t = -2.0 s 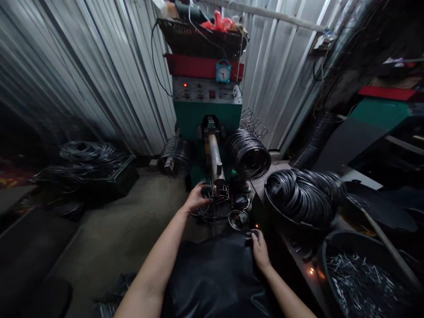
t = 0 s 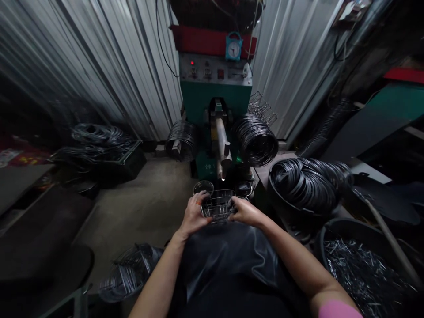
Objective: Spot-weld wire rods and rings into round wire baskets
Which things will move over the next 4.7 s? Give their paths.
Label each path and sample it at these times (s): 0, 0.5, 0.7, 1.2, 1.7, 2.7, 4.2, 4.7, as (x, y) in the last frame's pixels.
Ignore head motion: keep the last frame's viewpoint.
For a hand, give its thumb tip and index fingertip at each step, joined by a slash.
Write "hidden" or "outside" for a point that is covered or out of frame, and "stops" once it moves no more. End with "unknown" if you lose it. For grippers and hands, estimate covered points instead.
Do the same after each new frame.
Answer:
round wire basket: (218, 207) (224, 209) (224, 211) (222, 198) (222, 195) (220, 186) (225, 201) (222, 201)
left hand: (211, 216)/(210, 196) (218, 216)/(218, 201) (218, 217)/(218, 201) (218, 205)/(218, 189) (220, 196)/(218, 182) (218, 183)/(214, 171) (215, 211)/(216, 190) (214, 208)/(214, 188)
right hand: (230, 219)/(227, 209) (227, 215)/(222, 212) (228, 218)/(222, 213) (228, 204)/(221, 202) (226, 195)/(223, 194) unknown

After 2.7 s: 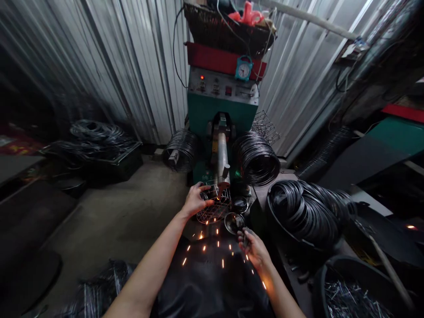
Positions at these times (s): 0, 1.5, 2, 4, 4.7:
round wire basket: (214, 204) (217, 224) (214, 223) (211, 202) (218, 229)
left hand: (212, 202)/(209, 187) (205, 234)/(208, 210) (204, 231)/(207, 207) (204, 209)/(192, 194) (211, 239)/(211, 218)

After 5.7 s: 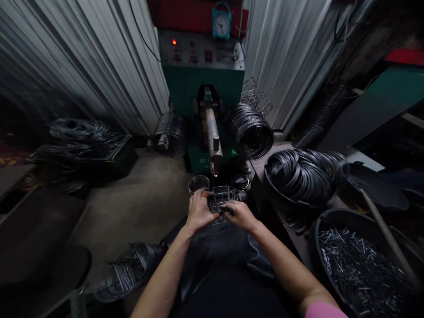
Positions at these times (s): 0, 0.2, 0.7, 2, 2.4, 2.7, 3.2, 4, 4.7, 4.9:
round wire basket: (222, 203) (220, 202) (216, 193) (214, 181) (215, 181) (214, 181) (213, 178) (214, 202) (218, 202) (219, 205)
bunch of short wire rods: (227, 209) hidden hidden (245, 230) (245, 226) (249, 230) (254, 239) hidden hidden (225, 204)
left hand: (214, 212)/(212, 194) (213, 210)/(211, 192) (211, 198)/(208, 182) (212, 180)/(207, 167) (213, 178)/(207, 165) (213, 179)/(209, 165) (206, 188)/(203, 163) (206, 212)/(206, 193) (212, 210)/(213, 193) (213, 212)/(214, 194)
right hand: (225, 213)/(218, 209) (224, 211)/(217, 208) (220, 199)/(214, 197) (240, 220)/(242, 220) (242, 219)/(241, 218) (245, 218)/(244, 217) (248, 235)/(245, 236) (222, 207)/(220, 199) (222, 208)/(215, 202) (224, 208)/(217, 203)

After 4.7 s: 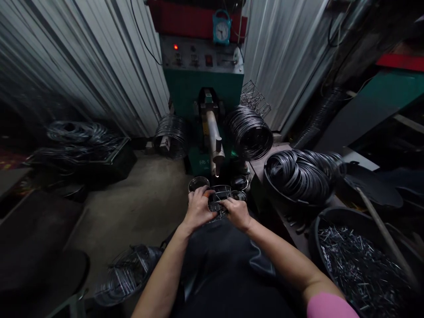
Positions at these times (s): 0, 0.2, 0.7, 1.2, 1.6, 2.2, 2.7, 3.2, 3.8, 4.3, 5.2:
round wire basket: (220, 202) (221, 205) (218, 202) (218, 197) (217, 192) (216, 187) (214, 182) (213, 189) (212, 198) (221, 203) (221, 197)
bunch of short wire rods: hidden (227, 204) hidden hidden hidden hidden (242, 214) (249, 210) (239, 213) (229, 202) hidden
left hand: (214, 210)/(215, 193) (215, 212)/(216, 194) (215, 210)/(213, 194) (214, 205)/(213, 190) (214, 195)/(212, 181) (215, 186)/(212, 173) (211, 181)/(207, 169) unknown
right hand: (224, 208)/(217, 202) (226, 207)/(219, 203) (224, 209)/(217, 207) (223, 204)/(217, 202) (222, 193)/(216, 192) (222, 186)/(221, 177) (237, 208)/(238, 206) (248, 204)/(247, 202) (236, 218)/(232, 213) (226, 205)/(224, 203) (225, 204)/(217, 202)

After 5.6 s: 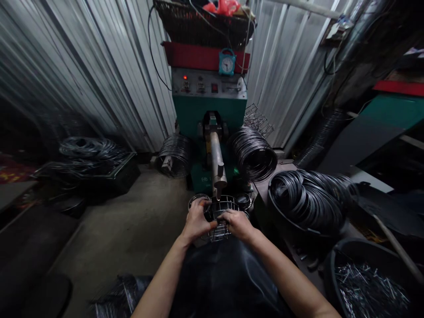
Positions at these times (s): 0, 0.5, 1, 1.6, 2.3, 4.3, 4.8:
round wire basket: (220, 218) (218, 212) (217, 204) (220, 216) (217, 214) (205, 238) (205, 249)
bunch of short wire rods: hidden hidden (243, 244) (248, 259) hidden hidden hidden
left hand: (212, 220)/(211, 204) (214, 210)/(211, 196) (214, 200)/(208, 189) (215, 216)/(212, 200) (213, 190)/(209, 196) outside (121, 315)/(128, 301)
right hand: (225, 222)/(216, 219) (223, 210)/(217, 208) (239, 239)/(234, 238) (246, 258)/(239, 258) (225, 190)/(224, 193) (222, 232)/(223, 230) (222, 239)/(224, 240)

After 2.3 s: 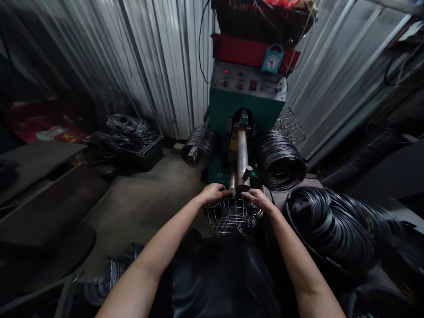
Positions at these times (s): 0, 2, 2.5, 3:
round wire basket: (231, 215) (216, 236) (214, 247) hidden
round wire grid: hidden (104, 275) (104, 280) (223, 287)
left hand: (231, 190)/(225, 194) (100, 303)/(113, 298) (129, 281)/(136, 269) (210, 266)/(208, 244)
right hand: (243, 193)/(241, 196) (235, 235)/(235, 233) (234, 243)/(235, 245) unknown

